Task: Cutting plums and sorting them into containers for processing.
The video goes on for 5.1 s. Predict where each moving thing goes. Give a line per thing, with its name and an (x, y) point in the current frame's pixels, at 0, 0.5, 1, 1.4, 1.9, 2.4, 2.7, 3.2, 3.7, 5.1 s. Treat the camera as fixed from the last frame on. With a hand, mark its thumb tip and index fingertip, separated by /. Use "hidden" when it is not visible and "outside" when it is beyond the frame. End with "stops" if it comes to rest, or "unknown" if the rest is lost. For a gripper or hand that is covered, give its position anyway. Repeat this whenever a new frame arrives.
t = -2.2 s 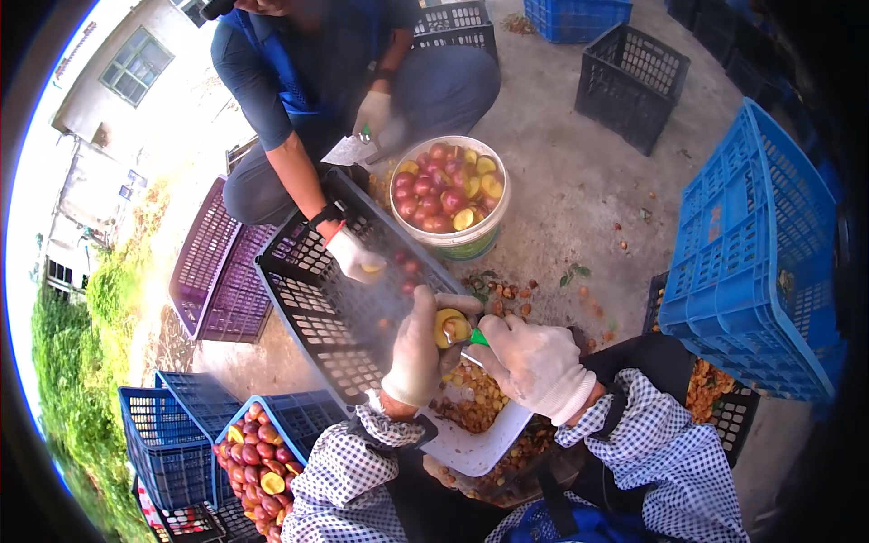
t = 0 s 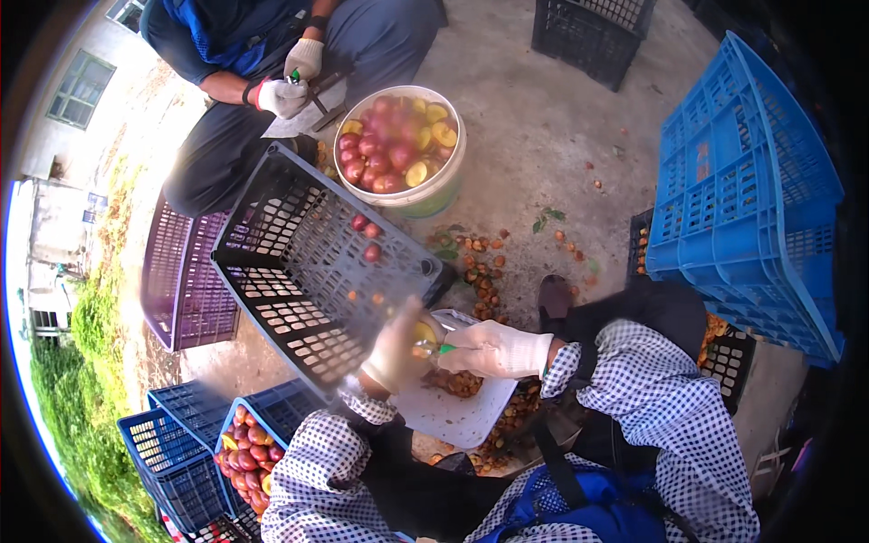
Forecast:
green-handled pitting tool: (441, 349) (458, 381) (464, 388) (468, 381) (482, 391) (488, 377) (464, 303) (447, 287) (449, 293) (458, 365)
yellow-fleshed plum half: (372, 252) (372, 252) (372, 252) (372, 252) (372, 252) (362, 263) (353, 272) (425, 279) (393, 304) (407, 330)
left hand: (408, 296)/(434, 331) (411, 146)/(416, 157) (380, 165)/(377, 158) (431, 159)/(429, 157) (365, 306)/(374, 313) (389, 267)/(384, 257) (341, 255)/(372, 253) (389, 261)/(436, 253) (358, 305)/(396, 276) (380, 299)/(414, 317)
right hand: (448, 372)/(456, 378) (472, 390)/(471, 376) (482, 394)/(482, 381) (483, 388)/(477, 374) (496, 400)/(504, 385) (497, 391)/(506, 374) (470, 327)/(470, 300) (444, 313)/(464, 294) (446, 316)/(461, 299) (437, 368)/(438, 375)

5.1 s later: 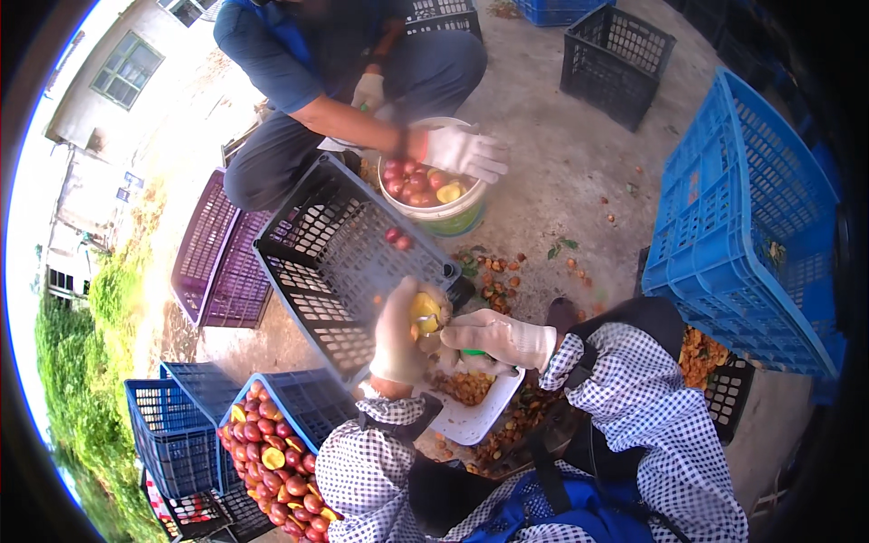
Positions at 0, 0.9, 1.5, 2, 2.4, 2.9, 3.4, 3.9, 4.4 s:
green-handled pitting tool: (466, 348) (481, 375) (491, 367) (476, 336) (486, 341) (477, 351) (494, 317) (478, 308) (596, 325)
left hand: (408, 282)/(434, 301) (387, 284)/(388, 280) (410, 312)/(407, 308) (421, 254)/(422, 251) (488, 389)/(475, 375) (498, 397)/(485, 382) (507, 353)/(496, 352) (402, 393)/(404, 393) outside
right hand: (448, 345)/(448, 357) (491, 381)/(502, 367) (505, 377)/(509, 367) (487, 347)/(488, 335) (487, 354)/(484, 330) (478, 362)/(483, 348) (491, 333)/(497, 329) (471, 327)/(482, 330) (591, 353)/(609, 354)

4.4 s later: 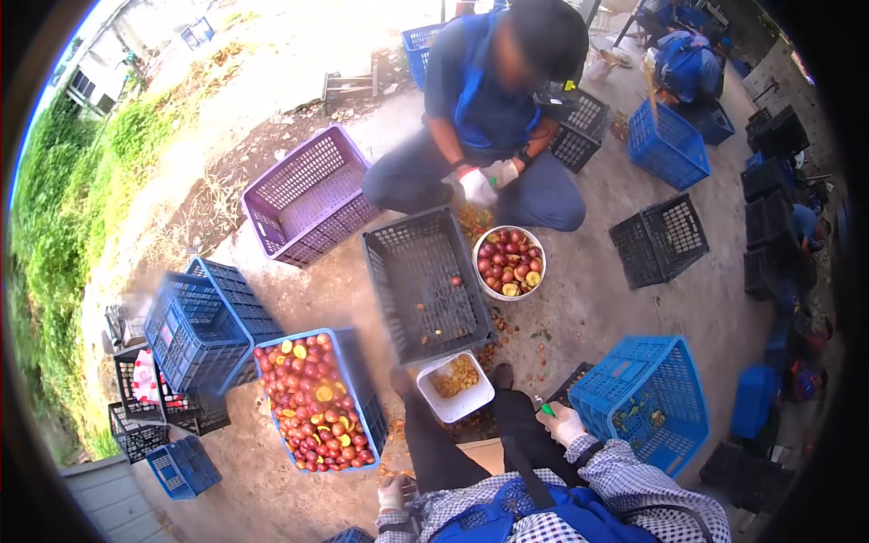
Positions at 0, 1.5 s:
left hand: (403, 473)/(407, 474) outside
right hand: (540, 415)/(544, 418) (536, 449)/(547, 438)

